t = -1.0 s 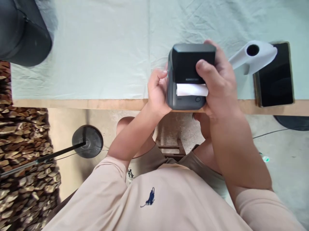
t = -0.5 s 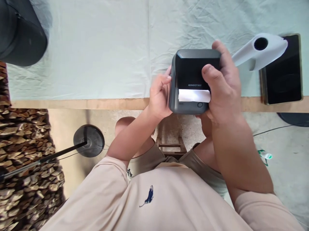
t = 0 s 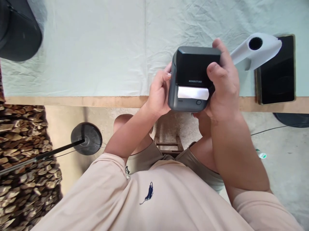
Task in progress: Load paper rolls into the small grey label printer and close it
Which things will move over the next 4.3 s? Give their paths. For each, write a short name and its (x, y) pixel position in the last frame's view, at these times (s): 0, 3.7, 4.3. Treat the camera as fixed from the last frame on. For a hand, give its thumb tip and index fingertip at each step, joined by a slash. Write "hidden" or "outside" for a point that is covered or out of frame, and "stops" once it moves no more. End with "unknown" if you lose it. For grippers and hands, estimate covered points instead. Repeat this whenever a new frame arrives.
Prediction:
small grey label printer: (194, 79) (171, 72) (170, 71)
white paper roll with wide black core: (251, 50) hidden (172, 73)
white paper roll with narrow core: (193, 93) (198, 76) hidden
left hand: (174, 74)/(171, 76) (153, 55)/(169, 59) (155, 57)/(166, 49)

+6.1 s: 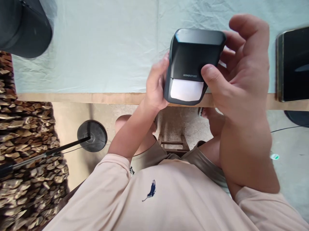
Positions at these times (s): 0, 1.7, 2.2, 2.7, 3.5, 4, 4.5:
small grey label printer: (192, 67) (197, 78) (194, 72) (190, 69) (191, 69) (194, 69) (195, 69)
white paper roll with wide black core: (186, 89) (200, 82) hidden hidden hidden (281, 38) (281, 38)
white paper roll with narrow core: (230, 58) (230, 58) (230, 58) (230, 58) (225, 55) (222, 52) (211, 55)
left hand: (166, 47)/(185, 48) (190, 67)/(204, 52) (177, 59)/(195, 50) (174, 56)/(190, 55) (177, 54)/(195, 46) (183, 56)/(193, 48) (183, 56)/(193, 51)
right hand: (201, 77)/(224, 21) (206, 84)/(207, 60) unknown

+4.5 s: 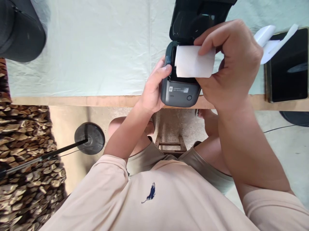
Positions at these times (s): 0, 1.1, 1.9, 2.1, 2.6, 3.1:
small grey label printer: (183, 74) (190, 78) (186, 76) (187, 75) (183, 70) (186, 66)
white paper roll with narrow core: (195, 61) (188, 84) (182, 97) (184, 94) (178, 91) (182, 77)
left hand: (171, 61)/(179, 57) (186, 82)/(178, 44) (176, 69)/(180, 57) (165, 61)/(179, 59) (162, 66)/(164, 71) (162, 52)/(194, 54)
right hand: (197, 58)/(200, 62) (235, 57)/outside (190, 85)/(203, 45) (194, 78)/(205, 42) (198, 84)/(205, 23) (210, 55)/(225, 27)

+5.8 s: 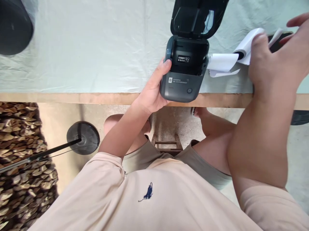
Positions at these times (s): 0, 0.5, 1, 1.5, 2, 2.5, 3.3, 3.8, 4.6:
small grey label printer: (184, 69) (185, 69) (183, 68) (185, 68) (181, 67) (188, 66) (184, 68) (185, 70) (189, 73)
white paper roll with wide black core: (249, 44) (259, 37) (231, 26) (198, 52) (179, 70) (186, 87) (178, 93) (178, 95) (191, 72)
left hand: (171, 59)/(188, 63) (173, 61)/(188, 61) (171, 57)/(185, 59) (173, 59)/(181, 47) (173, 62)/(182, 58) (184, 81)/(178, 47) (169, 67)/(176, 75) (163, 67)/(171, 67) (175, 64)/(185, 65)
right hand: (257, 33)/(284, 22) (230, 48)/(269, 18) (227, 26)/outside (205, 54)/(211, 54) (198, 83)/(192, 81) (242, 34)/outside (192, 80)/(213, 30) unknown

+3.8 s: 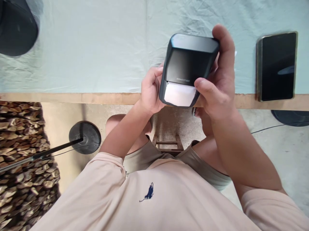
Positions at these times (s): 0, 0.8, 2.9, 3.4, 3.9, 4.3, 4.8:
white paper roll with wide black core: (180, 95) (193, 73) (264, 42) stops
white paper roll with narrow core: (223, 62) (223, 62) hidden (260, 46) (252, 32) (249, 30) (243, 35)
left hand: (165, 68)/(172, 68) (177, 65)/(186, 66) (168, 62)/(184, 70) (171, 62)/(185, 70) (171, 62)/(184, 70) (172, 62)/(186, 69) (171, 64)/(181, 69)

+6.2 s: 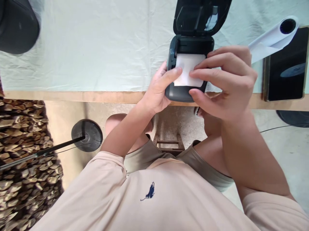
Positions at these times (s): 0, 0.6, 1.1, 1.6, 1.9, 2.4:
small grey label printer: (189, 69) (195, 71) (200, 74) (195, 74) (196, 72) (193, 75)
white paper roll with narrow core: (189, 69) (195, 78) (193, 95) (187, 99) (189, 93) (182, 98)
left hand: (181, 62)/(185, 61) (189, 86)/(189, 65) (189, 92)/(189, 65) (187, 70)/(191, 62) (171, 61)/(184, 70) (169, 66)/(169, 80)
right hand: (193, 88)/(187, 79) (236, 59)/(246, 36) (277, 42)/(232, 49) (193, 88)/(218, 40) (208, 73)/(224, 31) (200, 90)/(223, 27)

